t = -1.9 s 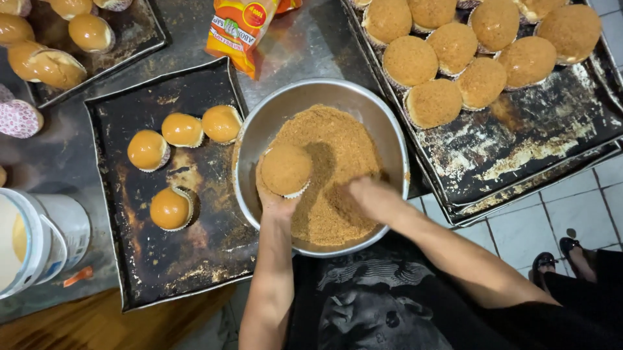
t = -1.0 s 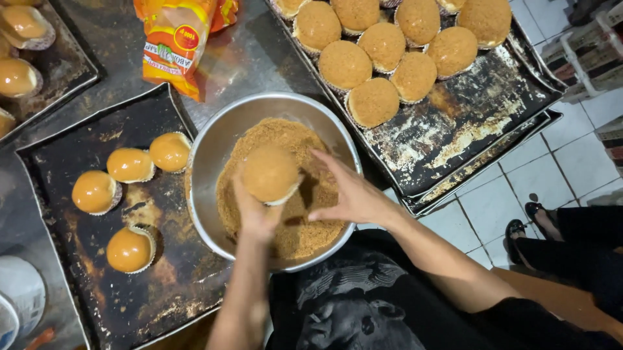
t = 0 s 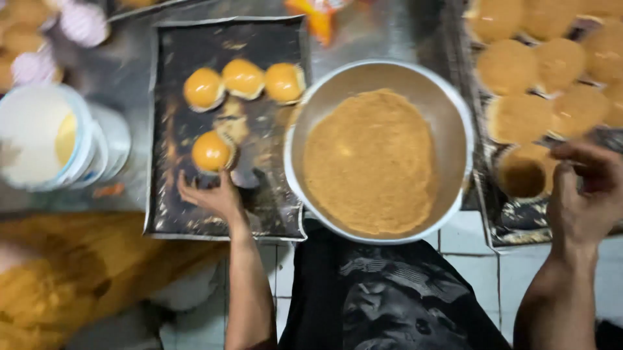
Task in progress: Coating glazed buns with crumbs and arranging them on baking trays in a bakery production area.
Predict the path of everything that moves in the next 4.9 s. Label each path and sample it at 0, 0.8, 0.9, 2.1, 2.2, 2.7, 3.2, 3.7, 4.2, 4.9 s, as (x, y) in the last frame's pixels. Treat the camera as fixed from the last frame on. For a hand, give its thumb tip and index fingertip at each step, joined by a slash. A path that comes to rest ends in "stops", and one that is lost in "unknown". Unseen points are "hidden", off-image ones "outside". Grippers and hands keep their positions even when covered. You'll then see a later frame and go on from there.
round bun in paper liner: (213, 152) (213, 144) (210, 144) (333, 148) (345, 150) (342, 148) (360, 149) (338, 140) (360, 156) (345, 135)
left hand: (219, 166)/(182, 172) (242, 153)/(185, 143) (234, 147)/(189, 145) (301, 138)/(321, 132) (317, 131)/(339, 129) (310, 136)/(334, 127) (340, 138)/(362, 134) (310, 130)/(332, 123) (342, 124)/(365, 129) (352, 140)/(347, 106)
right hand: (566, 165)/(567, 154) (320, 187)/(326, 165) (327, 188)/(331, 161) (391, 177)/(388, 160) (380, 168)/(373, 157) (368, 222)/(386, 201) (371, 150)/(358, 138) (379, 208)/(377, 201) (384, 135)/(377, 124) (405, 172)/(402, 146)

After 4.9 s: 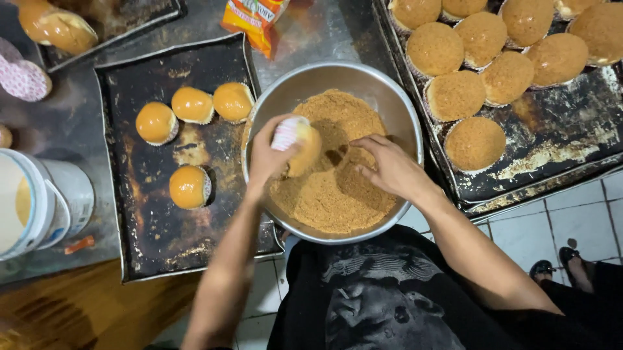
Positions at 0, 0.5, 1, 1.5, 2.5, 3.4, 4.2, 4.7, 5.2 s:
round bun in paper liner: (297, 145) (326, 145) (565, 119) (524, 121) stops
oval bun in paper liner: (190, 187) (190, 187) (190, 187) (190, 187) (180, 203) (306, 149) (310, 155) (305, 155) (316, 158)
left hand: (303, 149)/(292, 118) (298, 133)/(316, 125) (252, 142)/(242, 127) (202, 220)/(143, 223) (161, 216)/(173, 194) (280, 143)/(295, 134) (289, 144)/(309, 133) (281, 134)/(302, 131) (305, 130)/(322, 130)
right hand: (359, 170)/(352, 145) (324, 178)/(342, 108) (540, 136)/(611, 98) (486, 124)/(492, 94) (304, 222)/(298, 195) (329, 129)/(315, 117) (336, 159)/(324, 149) (355, 148)/(359, 137) (337, 159)/(328, 148)

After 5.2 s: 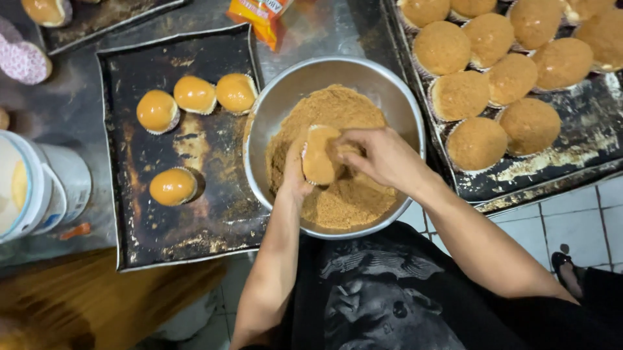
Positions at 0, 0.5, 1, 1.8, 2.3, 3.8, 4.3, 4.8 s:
oval bun in paper liner: (321, 155) (313, 151) (331, 151) (584, 104) hidden (580, 105) stops
oval bun in paper liner: (173, 187) (173, 187) (173, 187) (173, 187) (173, 187) (281, 147) (313, 153) (297, 149)
left hand: (310, 127)/(327, 128) (324, 168)/(315, 128) (303, 126)/(328, 124) (247, 157)/(232, 138) (210, 208)/(158, 226) (246, 163)/(266, 139) (285, 145)/(299, 134) (261, 148)/(282, 136)
right hand: (341, 157)/(334, 145) (366, 166)/(357, 144) (334, 188)/(355, 121) (599, 101)/(617, 109) (352, 143)/(344, 114) (337, 152)/(329, 134) (300, 131)/(294, 120) (348, 207)/(339, 186)

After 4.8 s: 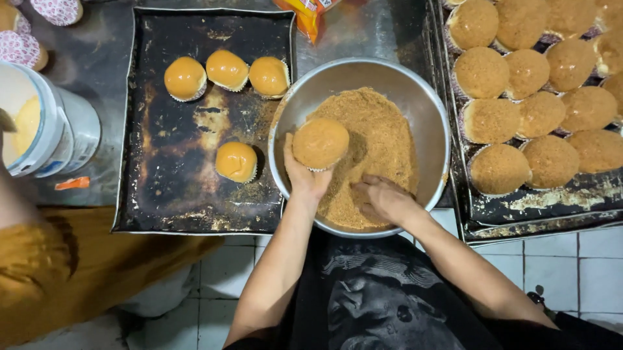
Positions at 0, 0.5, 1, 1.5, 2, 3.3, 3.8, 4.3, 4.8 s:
oval bun in paper liner: (320, 144) (347, 155) (327, 142) (339, 145) (338, 140) (367, 146) outside outside hidden
left hand: (286, 136)/(307, 129) (334, 129)/(344, 126) (296, 132)/(313, 128) (315, 131)/(326, 128) (305, 125)/(321, 115) (332, 127)/(347, 128) (323, 145)/(308, 124) (206, 154)/(192, 141) (254, 185)/(189, 161)
right hand: (358, 210)/(352, 189) (372, 140)/(363, 131) (373, 198)/(363, 198) (385, 141)/(378, 121) (386, 167)/(374, 155) (351, 179)/(382, 115) outside outside (420, 123)/(431, 104)

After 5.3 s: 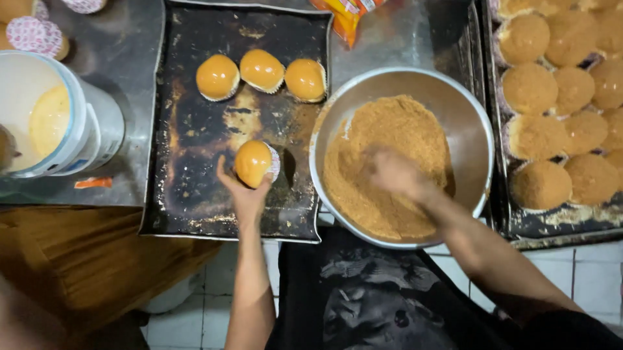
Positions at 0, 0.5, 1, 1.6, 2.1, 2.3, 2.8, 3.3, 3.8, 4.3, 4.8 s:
round bun in paper liner: (256, 163) (320, 150) (331, 148) (381, 157) (359, 151) (379, 159) (364, 154) (374, 160) (368, 162) (344, 150) (370, 158)
left hand: (271, 181)/(219, 163) (325, 181)/(281, 129) (295, 153)/(316, 129) (363, 135)/(376, 139) (327, 138)/(349, 134) (354, 144)/(374, 144) (342, 141)/(359, 140) (358, 134)/(364, 134) (353, 133)/(364, 135) (322, 131)/(339, 132) (342, 129)/(359, 133)
right hand: (367, 183)/(366, 164) (374, 218)/(359, 195) (382, 196)/(405, 162) (424, 147)/(412, 131) (411, 206)/(398, 193) (413, 173)/(403, 157) (410, 216)/(398, 196) (419, 155)/(424, 125) (423, 172)/(414, 154) (403, 223)/(389, 203) (367, 196)/(394, 125)

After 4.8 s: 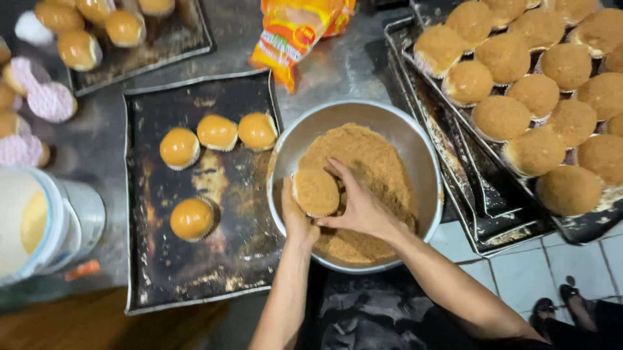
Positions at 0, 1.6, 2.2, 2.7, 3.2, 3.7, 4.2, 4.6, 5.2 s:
round bun in paper liner: (315, 192) (440, 7) stops
round bun in paper liner: (193, 219) (195, 217) (227, 203) (290, 183) (324, 188) (315, 166) (339, 179) (332, 181) (333, 181)
left hand: (286, 171)/(307, 169) (222, 218)/(168, 240) (242, 221)/(196, 218) (273, 202)/(263, 172) (298, 175)/(315, 166) (284, 169)/(300, 159) (312, 164)/(328, 161) (307, 165)/(326, 163) (314, 161)/(328, 162)
right hand: (320, 228)/(328, 157) (393, 88)/(389, 82) (329, 203)/(330, 177) (364, 210)/(351, 198) (336, 170)/(320, 162) (356, 217)/(350, 206) (351, 169)/(340, 160) (376, 215)/(377, 201) (363, 177)/(362, 160)

